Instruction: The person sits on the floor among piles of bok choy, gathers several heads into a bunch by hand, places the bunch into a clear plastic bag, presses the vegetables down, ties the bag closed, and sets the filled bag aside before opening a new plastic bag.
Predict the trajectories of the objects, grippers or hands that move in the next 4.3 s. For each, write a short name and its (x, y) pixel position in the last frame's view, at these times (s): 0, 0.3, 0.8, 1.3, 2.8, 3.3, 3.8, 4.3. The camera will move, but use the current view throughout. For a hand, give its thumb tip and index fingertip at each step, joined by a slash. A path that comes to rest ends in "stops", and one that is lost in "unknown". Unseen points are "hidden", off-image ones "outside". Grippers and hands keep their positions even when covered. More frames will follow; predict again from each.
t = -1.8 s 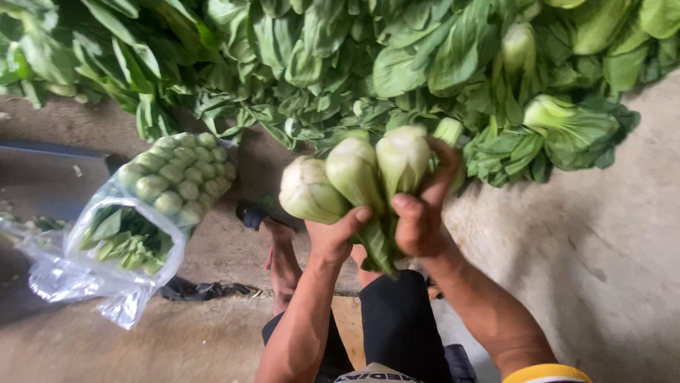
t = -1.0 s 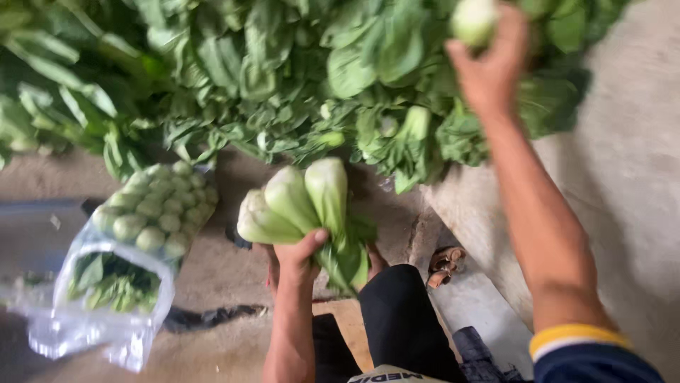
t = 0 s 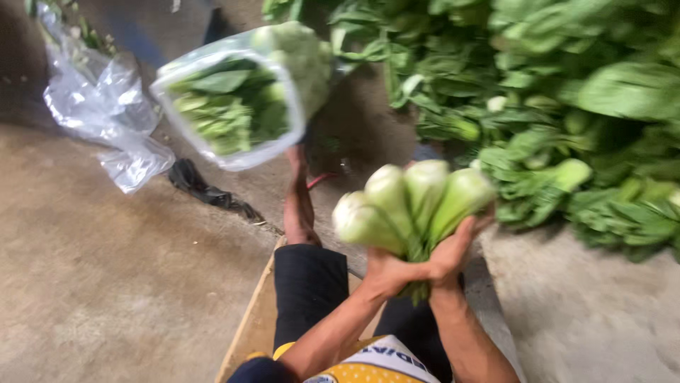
clear plastic bag filled with bok choy: (244, 94) (244, 94) (261, 111) (247, 110) (250, 109) (244, 110) (240, 105) (236, 103)
bunch of bok choy: (412, 213) (233, 196) (296, 116) (272, 127) (224, 118) (219, 118) (285, 123) (279, 127)
left hand: (435, 267)/(410, 212) (249, 218)/(249, 189) (277, 144)/(287, 88) (282, 98)/(278, 78) (287, 152)/(285, 135) (291, 126)/(274, 88) (293, 86)/(280, 70) (283, 81)/(285, 77)
right hand: (469, 224)/(482, 193) (304, 182)/(307, 151) (316, 86)/(319, 87) (279, 77)/(286, 84) (269, 164)/(273, 169) (290, 168)/(297, 176) (264, 62)/(276, 65) (264, 69)/(275, 80)

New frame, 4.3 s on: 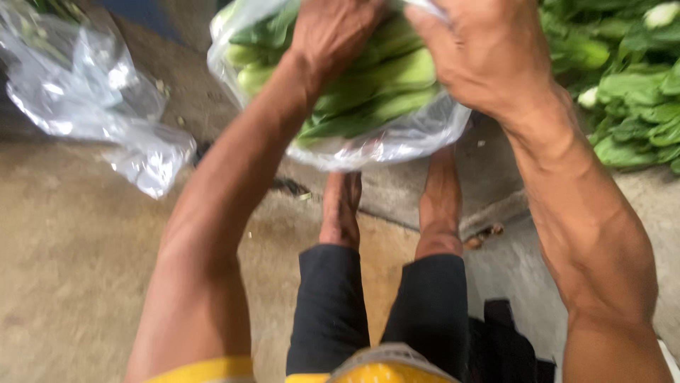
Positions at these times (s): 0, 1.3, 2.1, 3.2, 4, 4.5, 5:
clear plastic bag filled with bok choy: (340, 74) (319, 46) stops
bunch of bok choy: hidden (581, 138) (592, 204) (603, 191) (601, 205) (614, 210) (622, 217)
left hand: (371, 17)/(369, 9) (591, 153)/(567, 117) (586, 218)/(569, 176) (592, 200)/(562, 156) (588, 224)/(561, 153) (586, 236)/(570, 163) (552, 255)/(547, 178)
right hand: (416, 10)/(431, 28) (579, 170)/(596, 131) (610, 217)/(604, 191) (618, 201)/(618, 177) (598, 230)/(583, 188) (617, 127)/(599, 135) outside

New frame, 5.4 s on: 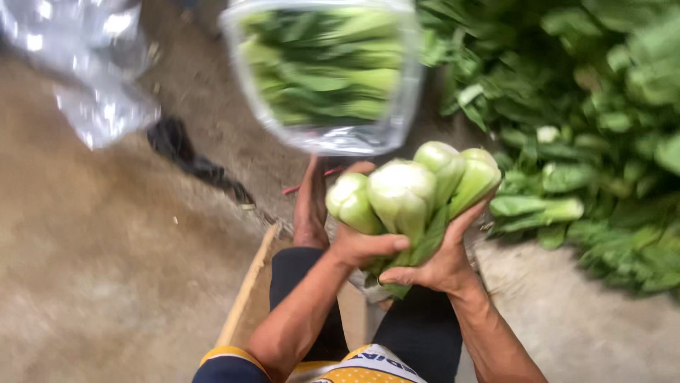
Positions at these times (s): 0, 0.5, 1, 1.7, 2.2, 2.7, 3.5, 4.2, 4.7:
clear plastic bag filled with bok choy: (322, 69) (322, 69) (322, 69) (354, 47) (373, 50) (367, 53) (374, 61) (394, 73) (391, 55)
bunch of bok choy: (409, 200) (339, 122) (356, 127) (277, 63) (286, 53) (260, 65) (279, 72) (279, 72) hidden
left hand: (403, 244)/(373, 166) (261, 150)/(281, 107) (263, 128)/(266, 94) (235, 66)/(230, 69) outside (246, 4)/outside (274, 127)/(274, 117) (274, 138)/(268, 119) (251, 126)/(249, 112)
right hand: (387, 274)/(491, 181) (368, 172)/(365, 107) (341, 162)/(350, 101) (285, 90)/(265, 4) (301, 35)/outside (252, 23)/outside (276, 120)/(255, 102) (307, 138)/(310, 130) (297, 92)/(307, 43)

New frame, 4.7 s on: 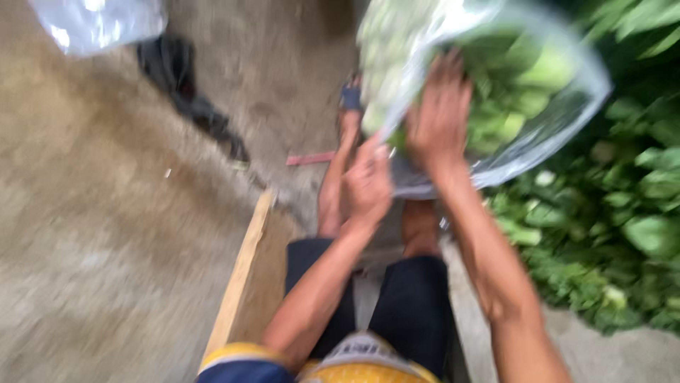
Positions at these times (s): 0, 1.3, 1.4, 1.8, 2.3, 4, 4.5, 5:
clear plastic bag filled with bok choy: (478, 90) (390, 81) (415, 81) stops
bunch of bok choy: hidden (505, 252) (505, 252) (501, 252) (540, 312) (629, 322) (606, 335) (561, 302)
left hand: (379, 146)/(376, 128) (406, 200)/(422, 197) (408, 244)/(423, 241) (453, 261)/(467, 249) (523, 309)/(527, 292) (590, 337)/(603, 284) (560, 326)/(556, 275) (550, 303)/(539, 253)
right hand: (408, 111)/(441, 69) (450, 253)/(457, 248) (455, 261)/(458, 259) (493, 240)/(513, 252) (563, 302)/(589, 312) outside (615, 351)/(606, 315) unknown

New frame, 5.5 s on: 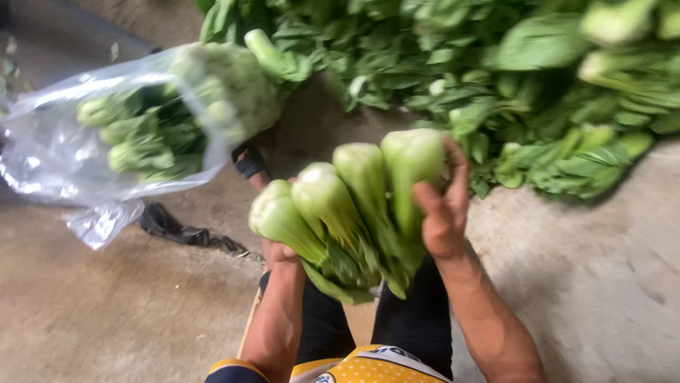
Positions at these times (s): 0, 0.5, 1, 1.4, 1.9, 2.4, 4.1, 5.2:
clear plastic bag filled with bok choy: (143, 122) (143, 122) (143, 122) (235, 138) (234, 147) (231, 156) (191, 157) (155, 132)
bunch of bok choy: (351, 207) (193, 223) (104, 218) (156, 136) (202, 134) (187, 122) (177, 156) (176, 124)
left hand: (302, 227)/(300, 184) (151, 236)/(179, 204) (134, 253)/(144, 223) (168, 172)/(147, 134) (196, 171)/(183, 119) (196, 143)/(158, 95) (201, 105)/(189, 90) (230, 166)/(223, 143)
right hand: (416, 194)/(442, 143) (179, 238)/(243, 180) (90, 241)/(122, 184) (214, 87)/(238, 88) (218, 88)/(228, 99) (197, 94)/(215, 102) (101, 93)/(151, 109) (205, 183)/(208, 180)

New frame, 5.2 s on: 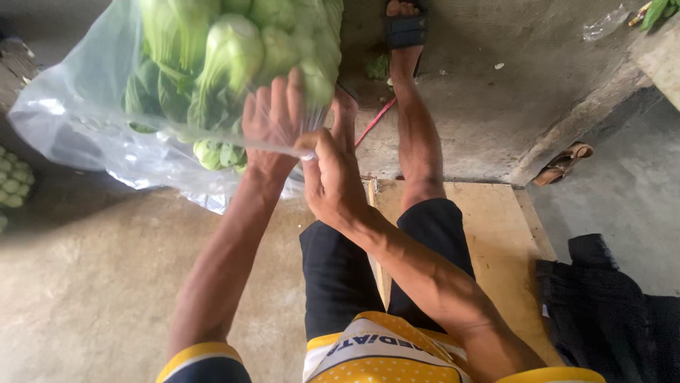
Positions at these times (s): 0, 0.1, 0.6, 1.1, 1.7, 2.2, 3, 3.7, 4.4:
clear plastic bag filled with bok choy: (202, 85) (205, 79) (198, 103) (173, 95) outside outside outside outside outside
bunch of bok choy: (223, 69) (223, 69) (210, 60) hidden hidden hidden hidden hidden hidden
left hand: (311, 100)/(292, 70) (315, 99)/(295, 72) (262, 42)/(193, 17) (131, 159)/(133, 149) (55, 302)/(60, 278) (12, 303)/(15, 279) outside outside (150, 65)/(144, 40)
right hand: (304, 149)/(306, 143) (309, 153)/(310, 148) (320, 142)/(323, 141) (226, 47)/outside outside/(40, 233) outside outside unknown

